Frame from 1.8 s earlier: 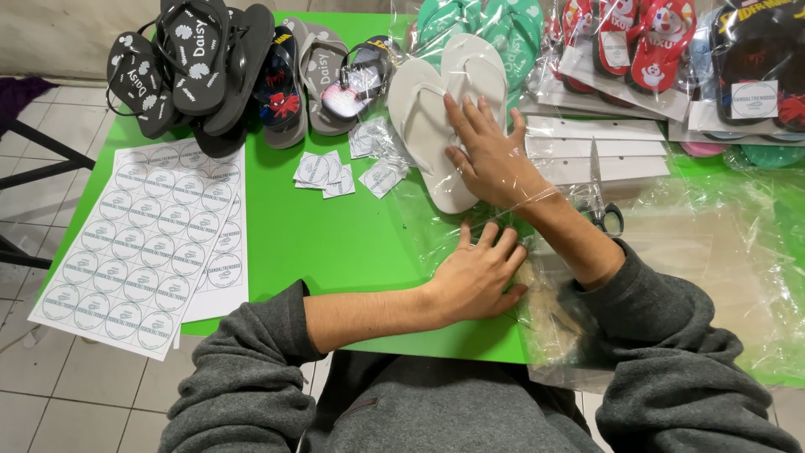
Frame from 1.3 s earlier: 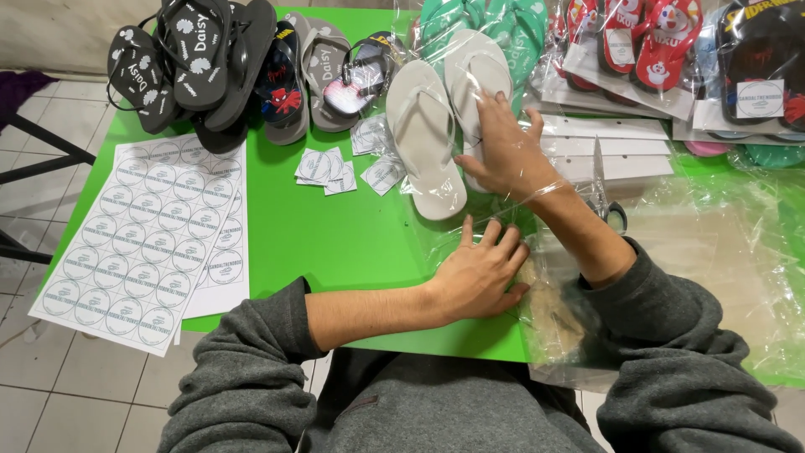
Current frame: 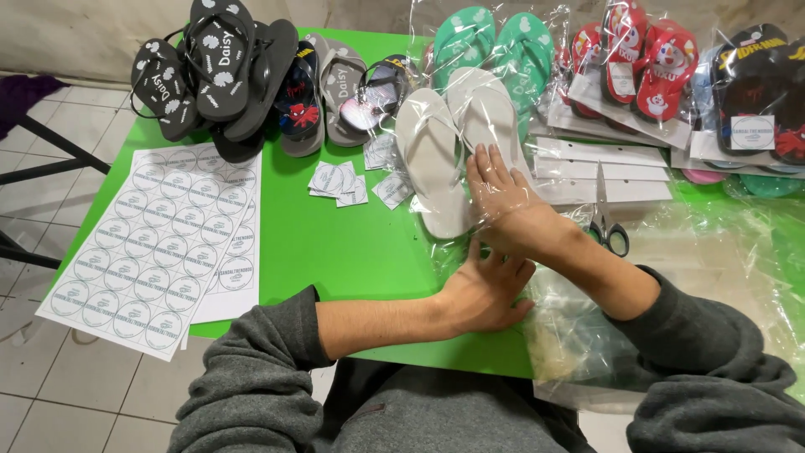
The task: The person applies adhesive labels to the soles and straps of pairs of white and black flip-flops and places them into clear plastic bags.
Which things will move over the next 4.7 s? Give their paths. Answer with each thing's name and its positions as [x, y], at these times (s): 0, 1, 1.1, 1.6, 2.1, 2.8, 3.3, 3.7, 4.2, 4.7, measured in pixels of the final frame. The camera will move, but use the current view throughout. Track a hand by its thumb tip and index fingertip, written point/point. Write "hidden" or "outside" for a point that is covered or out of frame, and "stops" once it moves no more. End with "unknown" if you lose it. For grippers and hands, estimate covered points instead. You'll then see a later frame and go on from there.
small white logo label: [323, 176] [323, 176] [323, 176] [326, 176] [328, 176] [485, 239] [497, 251] [490, 237] [467, 229] [468, 229]
left hand: [531, 301]/[522, 265] [462, 231]/[450, 232] [419, 181]/[402, 190] [336, 164]/[329, 157] [336, 171]/[318, 171] [471, 237]/[465, 241] [481, 257]/[465, 248] [461, 253]/[447, 257] stops
right hand: [485, 227]/[472, 165] [514, 246]/[501, 239] [510, 250]/[504, 246] [512, 247]/[505, 244] [510, 247]/[504, 245] [515, 252]/[503, 224] [508, 242]/[515, 242] [505, 233]/[501, 233] [501, 231]/[478, 225] [497, 241]/[473, 223]

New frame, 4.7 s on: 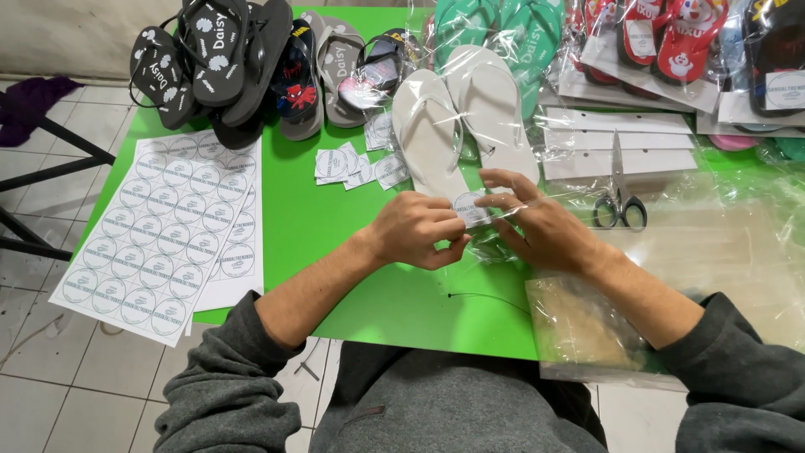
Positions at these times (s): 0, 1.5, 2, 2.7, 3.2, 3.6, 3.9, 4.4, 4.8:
small white logo label: [472, 209] [463, 197] [453, 197] stops
left hand: [461, 233]/[442, 241] [464, 233]/[444, 239] [462, 233]/[441, 238] [476, 245]/[460, 254] [473, 242]/[457, 247] [468, 245]/[474, 231] [467, 251]/[487, 218] [468, 265]/[485, 226] [477, 310]/[471, 252]
right hand: [502, 220]/[476, 202] [498, 226]/[468, 200] [508, 221]/[471, 212] [611, 203]/[595, 201] [561, 216]/[561, 210] [572, 224]/[584, 224] [584, 219]/[581, 202] [604, 211]/[609, 210] [610, 211]/[613, 211]

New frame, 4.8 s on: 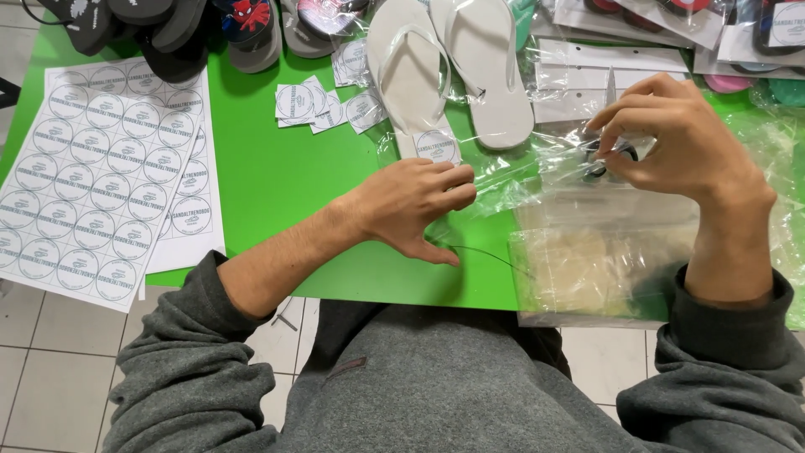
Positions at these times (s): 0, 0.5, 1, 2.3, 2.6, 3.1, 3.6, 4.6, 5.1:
left hand: [459, 264]/[453, 203] [432, 227]/[436, 213] [428, 189]/[422, 190] [471, 220]/[478, 187] [483, 242]/[496, 190] [481, 259]/[502, 190] [474, 251]/[495, 182] [462, 229]/[427, 206] [460, 231]/[404, 213]
right hand: [600, 158]/[605, 158] [607, 149]/[607, 143] [606, 132]/[605, 124] [599, 131]/[603, 104] [601, 129]/[604, 105] [529, 176]/[524, 167] [532, 168]/[523, 162] [572, 137]/[567, 142] [576, 137]/[570, 139]

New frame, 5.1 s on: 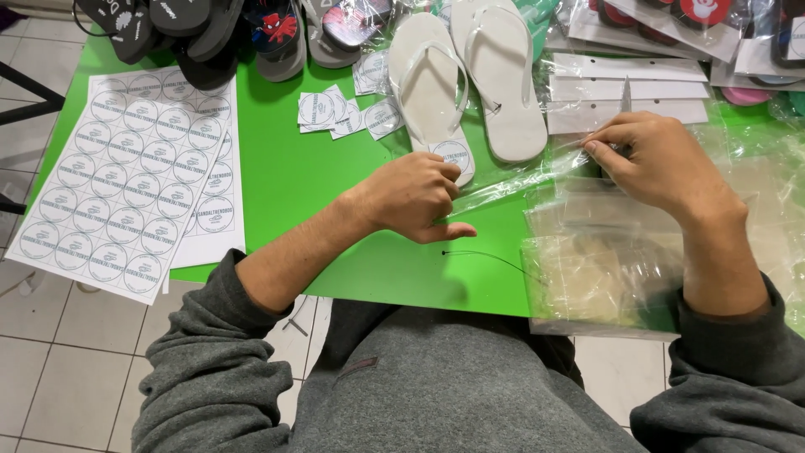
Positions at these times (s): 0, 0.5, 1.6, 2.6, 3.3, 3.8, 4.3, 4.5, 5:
white flip-flop (left foot): [430, 97] [430, 97] [434, 108] [456, 107] outside outside outside stops
white flip-flop (right foot): [501, 77] [501, 77] [504, 86] [533, 97] outside outside outside stops
clear plastic bag: [469, 103] [468, 103] [473, 112] [495, 109] [502, 3] outside outside stops
small white logo label: [450, 157] [450, 157] [450, 168] [470, 154] [472, 7] [448, 17] [447, 23] stops
black Daisy flip-flop (right foot): [180, 10] [180, 10] [180, 10] [180, 10] [180, 10] [180, 10] [180, 10] outside outside
black Daisy flip-flop (left foot): [123, 20] [123, 20] [123, 20] [123, 20] [123, 20] [123, 20] [123, 20] [123, 20] outside
left hand: [472, 237]/[417, 218] [466, 208]/[406, 206] [403, 160]/[396, 138] [411, 124]/[401, 125] outside outside outside outside outside
right hand: [589, 147]/[582, 149] [590, 144]/[585, 137] [597, 132]/[572, 108] [622, 119]/[604, 91] outside [553, 46]/[563, 2] [569, 163]/[553, 115] [579, 153]/[567, 126] [567, 162]/[554, 138]

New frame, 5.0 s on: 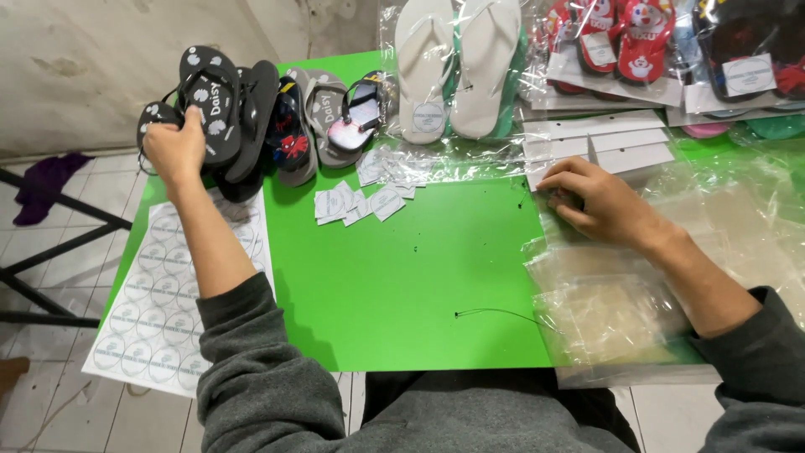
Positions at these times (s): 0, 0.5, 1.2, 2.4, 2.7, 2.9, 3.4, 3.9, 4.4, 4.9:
black Daisy flip-flop (right foot): [210, 103] [212, 101] [180, 96] [474, 241] [484, 260] stops
black Daisy flip-flop (left foot): [156, 126] [156, 126] [139, 112] [453, 205] [423, 225] [422, 226] [414, 243] [418, 239] [412, 241] [411, 240]
left hand: [191, 108]/[179, 130] [194, 127]/[189, 126] [165, 114]/[168, 120] [461, 228]/[443, 234] [467, 258]/[459, 257] [474, 260]/[458, 262] [424, 215]/[456, 201] [406, 192]/[419, 195] [397, 198]/[405, 199] [397, 197]/[405, 198]
right hand: [555, 208]/[539, 189] [556, 206]/[541, 190] [553, 204]/[538, 188] [550, 207]/[541, 188] [549, 205]/[540, 187] [549, 205]/[540, 188] [595, 164]/[580, 159] [617, 202]/[615, 200] [755, 147]/[775, 135] [755, 150]/[777, 157]

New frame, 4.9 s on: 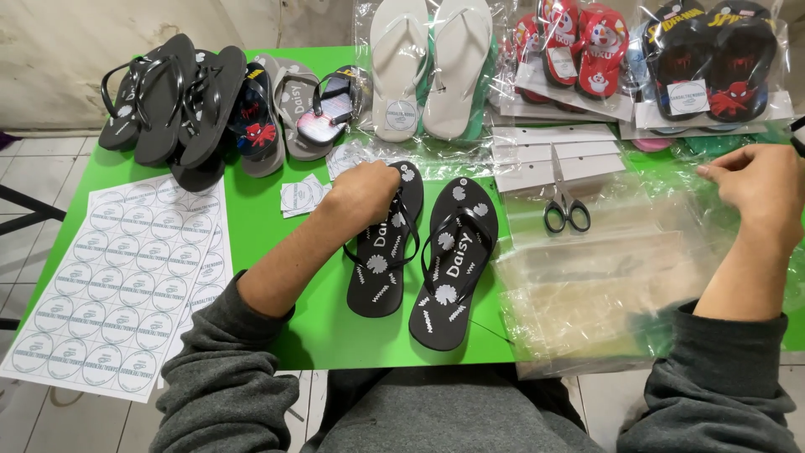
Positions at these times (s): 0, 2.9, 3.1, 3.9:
crumpled clear plastic: [713, 161] hidden [752, 124] outside
left hand: [371, 196]/[379, 198] [426, 195]/[417, 173] [426, 200]/[416, 177] [424, 205]/[411, 184]

